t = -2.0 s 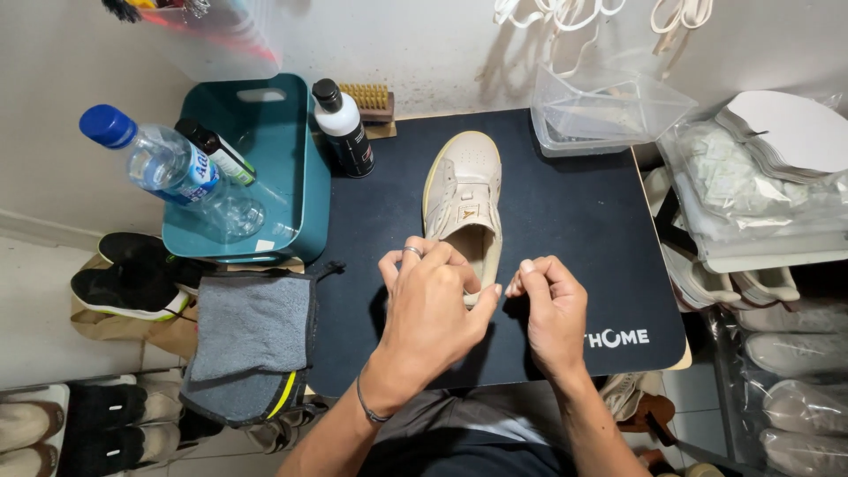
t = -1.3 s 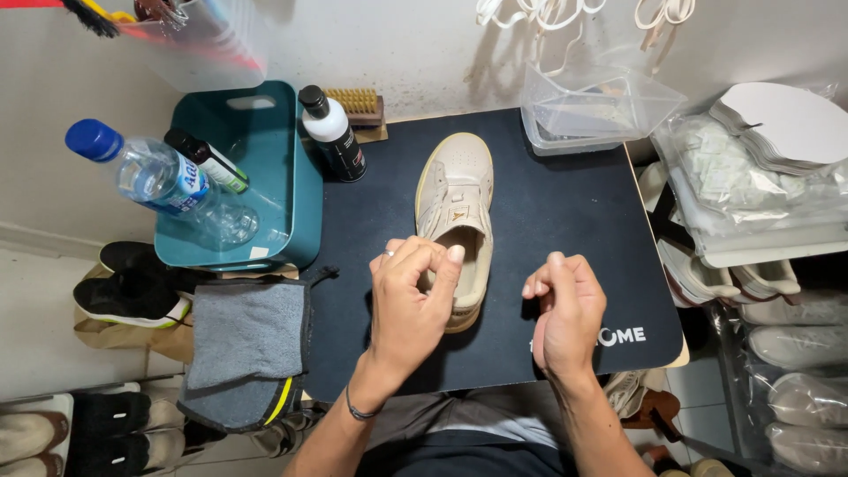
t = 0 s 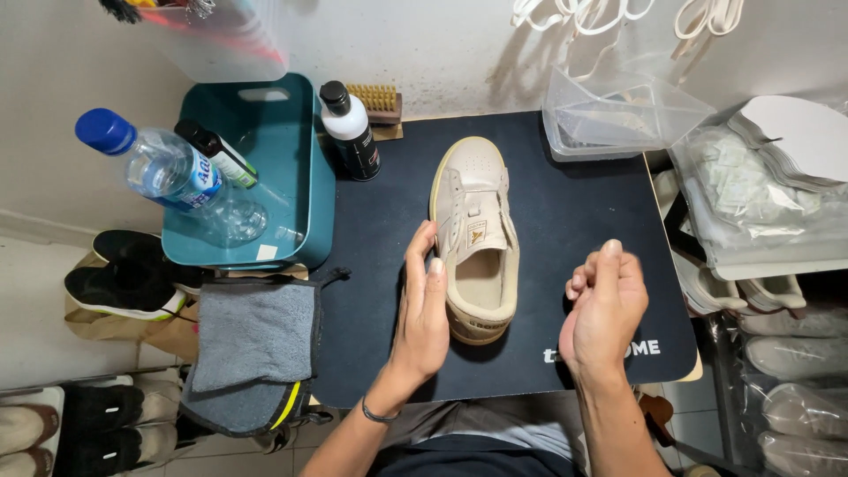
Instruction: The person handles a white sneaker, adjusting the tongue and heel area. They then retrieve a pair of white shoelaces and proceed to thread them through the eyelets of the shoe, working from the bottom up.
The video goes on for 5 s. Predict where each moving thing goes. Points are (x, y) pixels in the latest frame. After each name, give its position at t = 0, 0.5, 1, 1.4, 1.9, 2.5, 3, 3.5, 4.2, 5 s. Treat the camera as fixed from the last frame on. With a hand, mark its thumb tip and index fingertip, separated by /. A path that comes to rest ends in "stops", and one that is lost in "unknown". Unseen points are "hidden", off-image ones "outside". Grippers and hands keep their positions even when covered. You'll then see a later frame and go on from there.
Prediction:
white sneaker: (474, 238) (470, 237) (473, 235) (476, 226) (490, 218) (491, 222) (471, 217) (472, 219) (476, 224) (473, 236)
left hand: (435, 266)/(432, 225) (444, 205)/(449, 194) (431, 208)/(414, 192) (439, 192)/(426, 172) (494, 240)/(438, 153) (493, 237)/(436, 159) (455, 208)/(433, 169) (455, 223)/(467, 188) (437, 220)/(472, 201) (432, 213)/(416, 213)
right hand: (614, 243)/(599, 267) (482, 232)/(500, 237) (500, 254)/(519, 193) (511, 217)/(516, 180) (505, 213)/(501, 192) (512, 221)/(503, 196) (568, 222)/(556, 213) (481, 253)/(519, 275) (502, 257)/(479, 247) (476, 310)/(464, 301)

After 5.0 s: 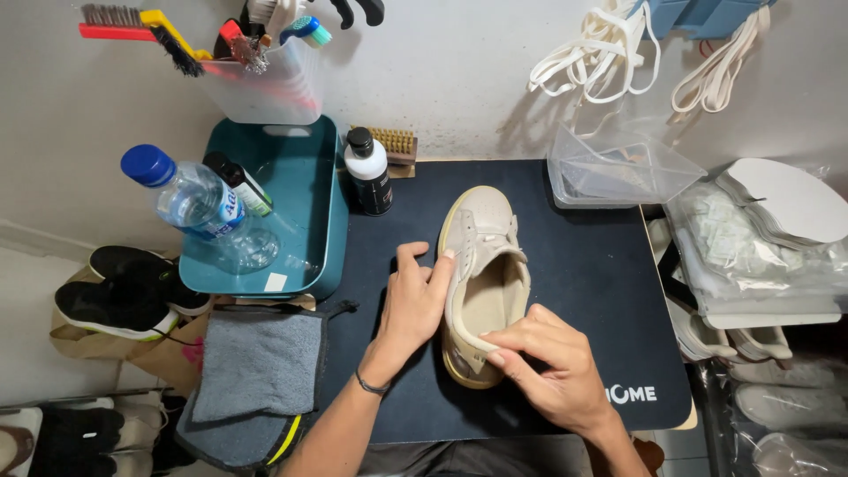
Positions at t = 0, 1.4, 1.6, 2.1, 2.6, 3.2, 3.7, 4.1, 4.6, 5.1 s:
left hand: (448, 253)/(429, 251) (432, 241)/(433, 248) (431, 237)/(424, 267) (438, 270)/(431, 288) (435, 305)/(437, 300) (430, 294)/(441, 304) (344, 341)/(380, 337) unknown
right hand: (492, 351)/(480, 342) (518, 233)/(519, 218) (523, 232)/(526, 237) (528, 257)/(530, 250) (527, 267)/(528, 259) (533, 262)/(527, 256) (560, 222)/(541, 235) (196, 83)/(109, 40) unknown

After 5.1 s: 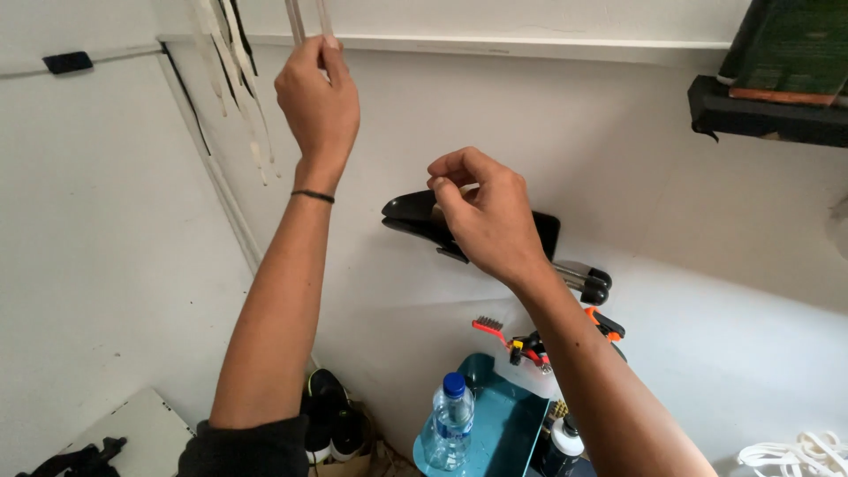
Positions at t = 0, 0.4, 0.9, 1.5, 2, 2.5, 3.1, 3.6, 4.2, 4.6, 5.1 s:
white shoelace: (318, 29) (386, 176) (466, 318) (464, 400) outside outside outside outside outside outside outside
white shoelace: (302, 27) (381, 170) (462, 311) (453, 397) outside outside outside outside outside outside outside
left hand: (327, 42)/(343, 61) (407, 263)/(424, 267) (492, 361)/(507, 361) outside (410, 442)/(428, 448) outside outside outside outside outside outside
right hand: (444, 183)/(429, 182) (391, 176)/(372, 185) (491, 409)/(482, 450) outside outside outside outside outside outside outside outside

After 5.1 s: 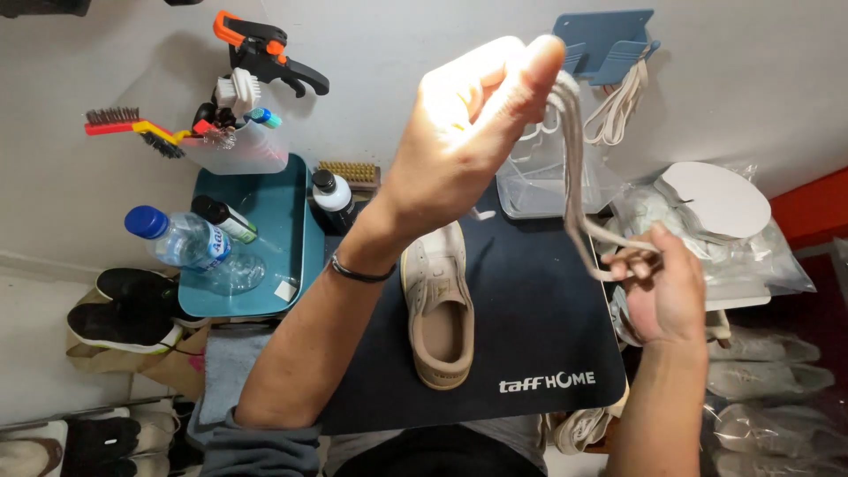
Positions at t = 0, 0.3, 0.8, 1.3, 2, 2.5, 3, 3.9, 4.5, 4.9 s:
white sneaker: (439, 298) (439, 298) (439, 298) (439, 298) (439, 298) (437, 299) (428, 359) stops
white shoelace: (572, 172) (541, 185) (481, 174) (414, 177) (431, 187) (440, 201) stops
white shoelace: (576, 186) (546, 188) (485, 175) (413, 177) (430, 180) (435, 191) stops
left hand: (541, 62)/(500, 127) (561, 105)/(521, 149) (443, 101)/(459, 123) (407, 184)/(411, 191) (412, 222)/(378, 189) (399, 281)/(402, 255) (389, 343)/(389, 313) (406, 334)/(390, 290) (405, 293)/(392, 278) (409, 228)/(410, 219)
right hand: (655, 226)/(642, 250) (580, 223)/(569, 217) (462, 215)/(456, 214) (439, 164)/(418, 156) (445, 205)/(436, 197) (467, 271)/(460, 254) (455, 336)/(448, 314) (452, 328)/(461, 316) (459, 260)/(457, 271) (453, 217)/(461, 209)

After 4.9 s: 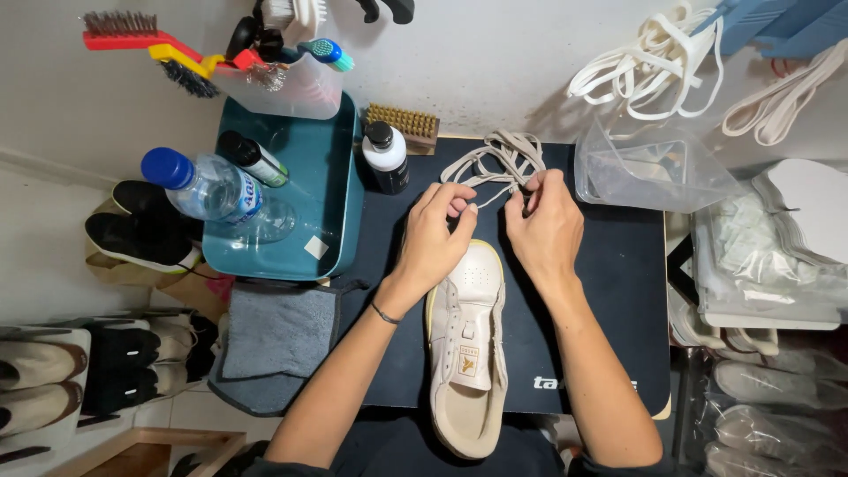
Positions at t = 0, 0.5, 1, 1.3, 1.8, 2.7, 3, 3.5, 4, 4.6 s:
white shoelace: (506, 170) (519, 192) (530, 219) (567, 230) (677, 275) (670, 266) (597, 257) (539, 257) (568, 267) (578, 270)
left hand: (471, 209)/(472, 198) (518, 203)/(530, 197) (523, 181)/(550, 168) (547, 213)/(559, 148) (540, 223)/(550, 225) (518, 217)/(530, 225) (490, 169)/(517, 158) (504, 251)/(497, 257) (465, 257)/(463, 277) (484, 276)/(481, 292)
right hand: (519, 199)/(532, 191) (527, 199)/(528, 199) (562, 231)/(579, 202) (591, 204)/(562, 225) (777, 300)/(717, 330) (778, 273)/(725, 290) (639, 253)/(610, 263) (570, 284)/(567, 235) (648, 262)/(637, 290) (541, 264)/(530, 287)

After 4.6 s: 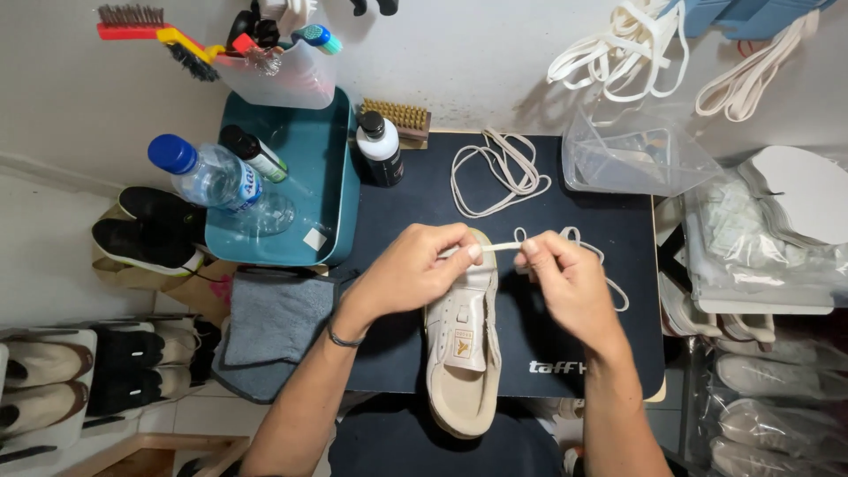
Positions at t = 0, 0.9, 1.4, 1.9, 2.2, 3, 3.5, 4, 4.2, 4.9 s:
white sneaker: (462, 334) (461, 335) (468, 332) (456, 331) (458, 311) (449, 309) stops
white shoelace: (563, 249) (577, 263) (580, 269) (567, 261) (578, 254) (587, 262) (588, 260) (588, 260) (588, 259) (582, 263)
left hand: (472, 252)/(469, 269) (464, 300)/(430, 282) (442, 312)/(444, 291) (447, 304)/(463, 283) (466, 298)/(486, 284) (492, 320)/(493, 315) (491, 302)/(492, 293) (494, 301)/(495, 294) (501, 298)/(495, 293) (485, 306)/(480, 317)
right hand: (528, 243)/(519, 267) (486, 246)/(484, 249) (520, 259)/(530, 266) (524, 285)/(534, 250) (568, 266)/(573, 258) (523, 276)/(516, 284) (509, 272)/(509, 281) (501, 283)/(508, 288) (508, 283)/(509, 280) (511, 292)/(503, 289)

